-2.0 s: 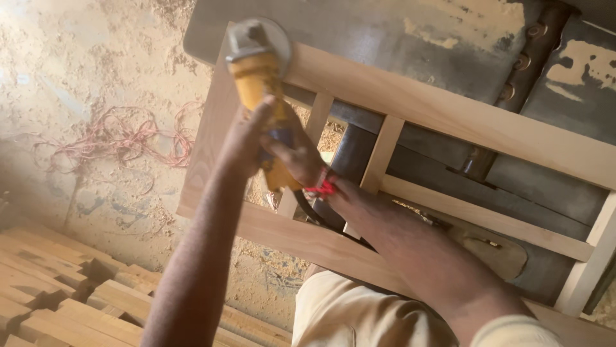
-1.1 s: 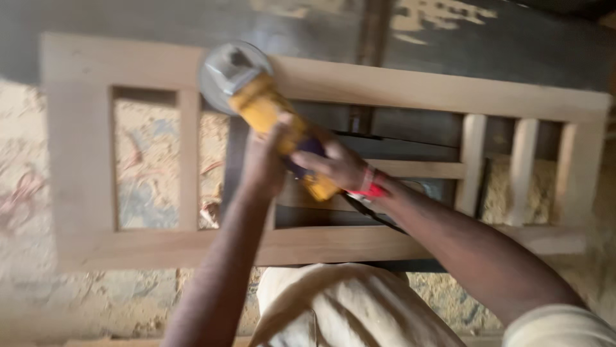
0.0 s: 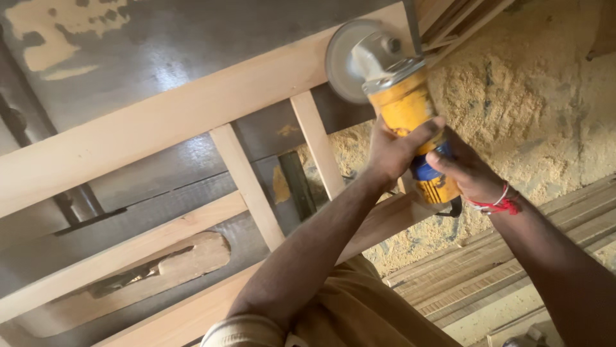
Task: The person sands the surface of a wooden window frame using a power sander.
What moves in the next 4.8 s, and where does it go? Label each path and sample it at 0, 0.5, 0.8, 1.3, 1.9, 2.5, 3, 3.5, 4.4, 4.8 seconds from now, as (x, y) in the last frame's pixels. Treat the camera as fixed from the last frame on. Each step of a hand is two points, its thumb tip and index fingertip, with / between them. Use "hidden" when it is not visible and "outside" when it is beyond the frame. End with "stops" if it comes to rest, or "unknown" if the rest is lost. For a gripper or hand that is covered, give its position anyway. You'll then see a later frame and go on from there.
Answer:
yellow power sander: (404, 111) (330, 126) (225, 162) (387, 118) (443, 111) (472, 203) (365, 278) outside outside outside
left hand: (439, 125)/(429, 117) (358, 141)/(330, 125) (254, 176)/(253, 158) (414, 135)/(400, 127) (356, 146)/(312, 84) (366, 286)/(363, 227) (373, 333)/(363, 292) outside/(139, 343) outside outside
right hand: (430, 158)/(418, 125) (354, 182)/(346, 140) (258, 219)/(264, 162) (407, 174)/(397, 142) (448, 157)/(442, 127) (469, 253)/(471, 213) (385, 325)/(383, 283) outside/(173, 331) outside outside

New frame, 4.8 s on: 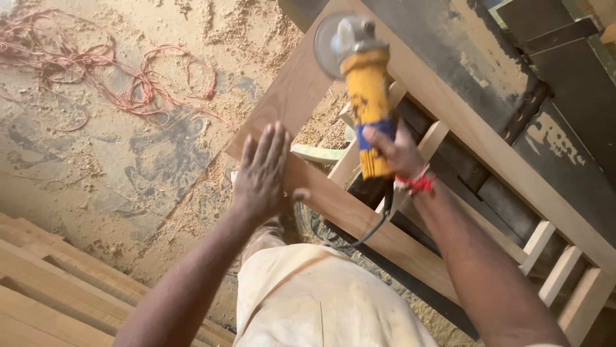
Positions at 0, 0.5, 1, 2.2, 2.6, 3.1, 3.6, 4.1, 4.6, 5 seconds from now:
yellow power sander: (368, 94) (301, 195) (371, 87) (510, 190) (560, 245) (581, 288) (565, 318) (566, 263) (559, 227) (561, 268)
left hand: (308, 195)/(281, 135) (321, 203)/(315, 191) (390, 87)/(383, 88) (536, 204)/(506, 188) (584, 266)/(557, 249) (599, 306)/(565, 285) (575, 337)/(544, 313) (573, 276)/(541, 253) (566, 238)/(536, 219) (567, 282)/(529, 254)
right hand: (365, 132)/(367, 112) (324, 240)/(333, 189) (373, 130)/(374, 111) (499, 227)/(501, 204) (544, 277)/(546, 258) (566, 309)/(559, 294) (574, 345)/(554, 321) (563, 286)/(559, 272) (561, 262)/(546, 238) (572, 302)/(551, 274)

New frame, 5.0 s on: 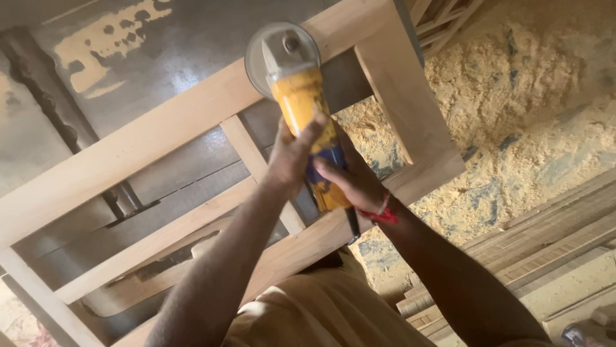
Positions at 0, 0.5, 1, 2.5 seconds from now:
yellow power sander: (304, 111) (358, 194) (426, 220) (343, 235)
left hand: (315, 123)/(302, 114) (382, 214)/(368, 191) (443, 246)/(433, 229) (355, 251)/(341, 222)
right hand: (316, 165)/(314, 120) (374, 247)/(380, 202) (423, 268)/(427, 239) (352, 279)/(356, 236)

